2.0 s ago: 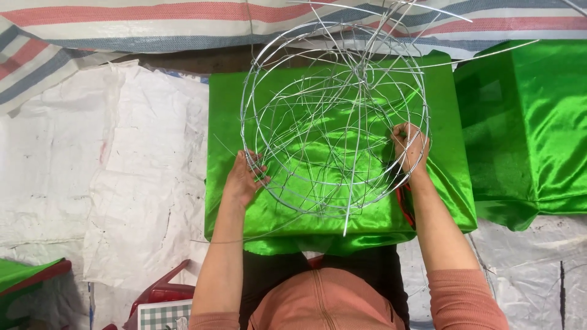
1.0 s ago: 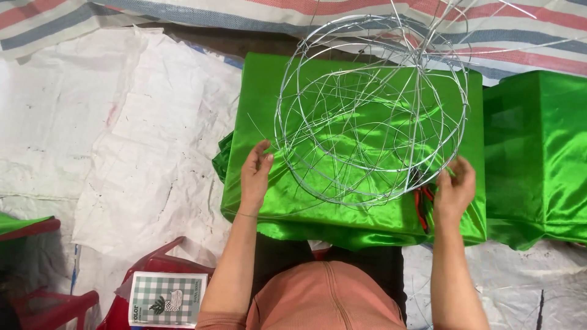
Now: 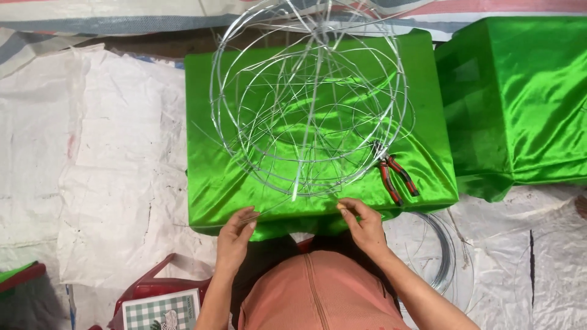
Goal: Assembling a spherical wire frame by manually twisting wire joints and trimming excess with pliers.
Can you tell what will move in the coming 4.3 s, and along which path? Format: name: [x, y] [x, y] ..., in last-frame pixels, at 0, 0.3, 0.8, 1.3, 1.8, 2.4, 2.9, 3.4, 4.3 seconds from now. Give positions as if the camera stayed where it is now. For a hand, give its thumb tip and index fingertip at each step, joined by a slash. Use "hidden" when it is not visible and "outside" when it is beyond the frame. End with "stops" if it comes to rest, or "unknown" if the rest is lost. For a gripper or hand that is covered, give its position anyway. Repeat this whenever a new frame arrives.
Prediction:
spherical silver wire frame: [309, 99] [303, 99] [297, 97] [304, 96] [306, 100] [304, 100] [301, 112] [297, 114] [293, 114]
left hand: [254, 223]/[254, 209] [245, 218]/[251, 214] [242, 214]/[249, 209] [236, 206]/[247, 205] [229, 201]/[240, 200] [207, 191]/[216, 186] [197, 176]/[206, 172] [192, 158]/[198, 154] [225, 176]/[218, 168]
right hand: [342, 210]/[339, 202] [360, 195]/[360, 187] [381, 120]/[380, 119] [367, 112]/[374, 114] [363, 119]/[370, 123] [362, 123]/[370, 115] [360, 130]/[371, 117] [355, 126]/[365, 116] [379, 127]/[378, 129]

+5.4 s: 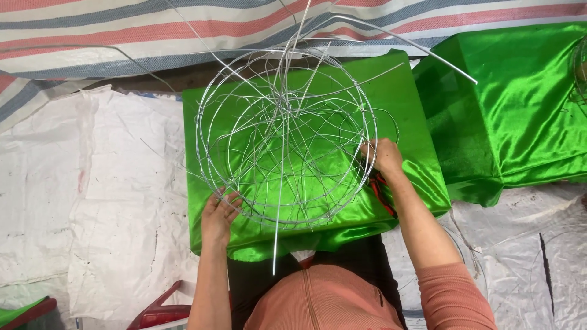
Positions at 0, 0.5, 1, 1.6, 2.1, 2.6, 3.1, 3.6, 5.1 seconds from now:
spherical silver wire frame: [286, 138] [284, 137] [280, 134] [279, 138] [272, 138] [278, 140] [278, 132] [278, 131] [292, 135]
left hand: [225, 196]/[221, 189] [225, 196]/[220, 188] [223, 195]/[195, 189] [307, 205]/[282, 173] [288, 190]/[294, 194] [299, 184]/[293, 175] [260, 149]/[266, 142] [252, 165]/[248, 147] [277, 130]/[222, 73]
right hand: [359, 148]/[363, 152] [360, 150]/[362, 151] [385, 157]/[378, 147] [316, 172]/[315, 159] [281, 141]/[286, 139] [281, 153]/[294, 136] [392, 151]/[390, 137] [347, 170]/[344, 158] [376, 197]/[384, 190]

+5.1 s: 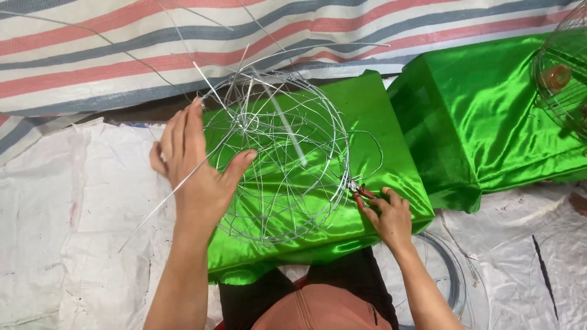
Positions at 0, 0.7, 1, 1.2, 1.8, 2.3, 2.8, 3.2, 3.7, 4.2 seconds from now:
spherical silver wire frame: [268, 156] [261, 157] [254, 155] [257, 162] [262, 161] [255, 170] [267, 156] [275, 149] [228, 130] [266, 132]
red and black pliers: [364, 195] [370, 197] [385, 217] [390, 227] [330, 183] [377, 161] [376, 167] [371, 166] [376, 166] [381, 167]
left hand: [252, 152]/[200, 104] [249, 94]/[236, 86] [242, 85]/[233, 74] [247, 104]/[240, 88] [275, 130]/[225, 82] [266, 150]/[190, 94] [263, 114]/[214, 68] [220, 76]/[167, 15] [155, 42]/outside [249, 87]/[235, 47]
right hand: [364, 210]/[371, 202] [372, 208]/[378, 201] [398, 221]/[389, 219] [393, 249]/[397, 247] [354, 208]/[341, 188] [379, 194]/[369, 166] [373, 187]/[375, 179] [367, 187]/[373, 176] [370, 186]/[378, 178] [375, 188]/[383, 176]

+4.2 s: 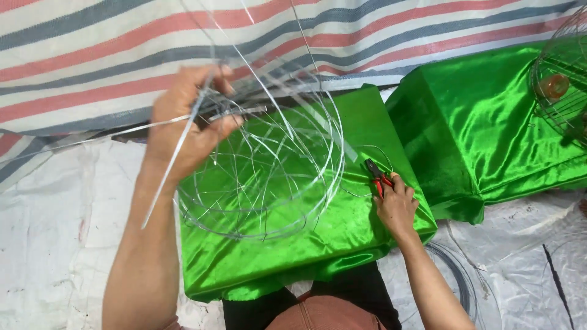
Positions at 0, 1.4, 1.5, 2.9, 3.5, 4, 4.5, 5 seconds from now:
red and black pliers: [380, 180] [364, 190] stops
left hand: [242, 113]/[228, 76] [244, 185]/[245, 172] [248, 165]/[249, 160] [252, 170]/[253, 156] [255, 173]/[258, 169] [251, 167]/[250, 162] [256, 138]/[211, 125] [243, 139]/[211, 119]
right hand: [375, 200]/[383, 188] [283, 176]/[283, 165] [264, 176]/[275, 157] [321, 172]/[317, 153] [289, 166]/[277, 155] [294, 167]/[280, 151] [294, 172]/[276, 142] [283, 172]/[267, 150]

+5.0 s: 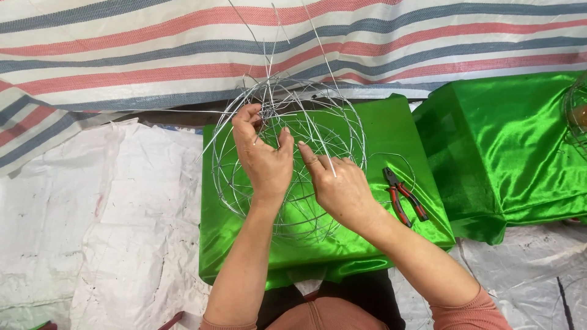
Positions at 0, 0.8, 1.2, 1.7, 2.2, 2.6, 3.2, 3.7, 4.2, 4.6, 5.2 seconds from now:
left hand: [282, 132]/[257, 108] [230, 184]/[187, 158] [242, 252]/[224, 237] [247, 209]/[244, 198] [258, 153]/[260, 143] [265, 135]/[257, 137] [271, 136]/[286, 145] [264, 133]/[281, 148] [263, 130]/[278, 149] [258, 134]/[279, 141] [278, 150]/[286, 145]
right hand: [315, 168]/[302, 145] [382, 207]/[377, 195] [366, 230]/[363, 218] [369, 223]/[362, 215] [391, 205]/[392, 196] [331, 228]/[329, 220] [300, 187]/[304, 172] [297, 183]/[304, 171] [300, 182]/[307, 183] [300, 181]/[308, 168] [310, 147]/[308, 139]

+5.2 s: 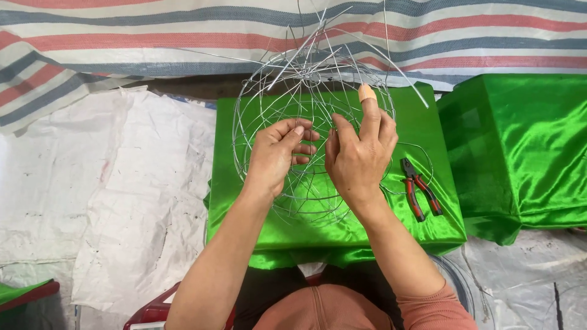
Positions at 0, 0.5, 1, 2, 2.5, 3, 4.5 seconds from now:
red and black pliers: [416, 186] [414, 182] [413, 180] [386, 142] [374, 142] [351, 102] [344, 106]
left hand: [301, 128]/[310, 124] [303, 133]/[307, 123] [306, 134]/[309, 127] [314, 137]/[321, 120] [314, 134]/[322, 118] [312, 128]/[321, 114] [319, 131]/[328, 116]
right hand: [336, 128]/[335, 119] [404, 144]/[403, 136] [409, 201]/[417, 198] [394, 159]/[389, 124] [416, 146]/[403, 123] [416, 109]/[400, 125] [392, 96]/[303, 82]

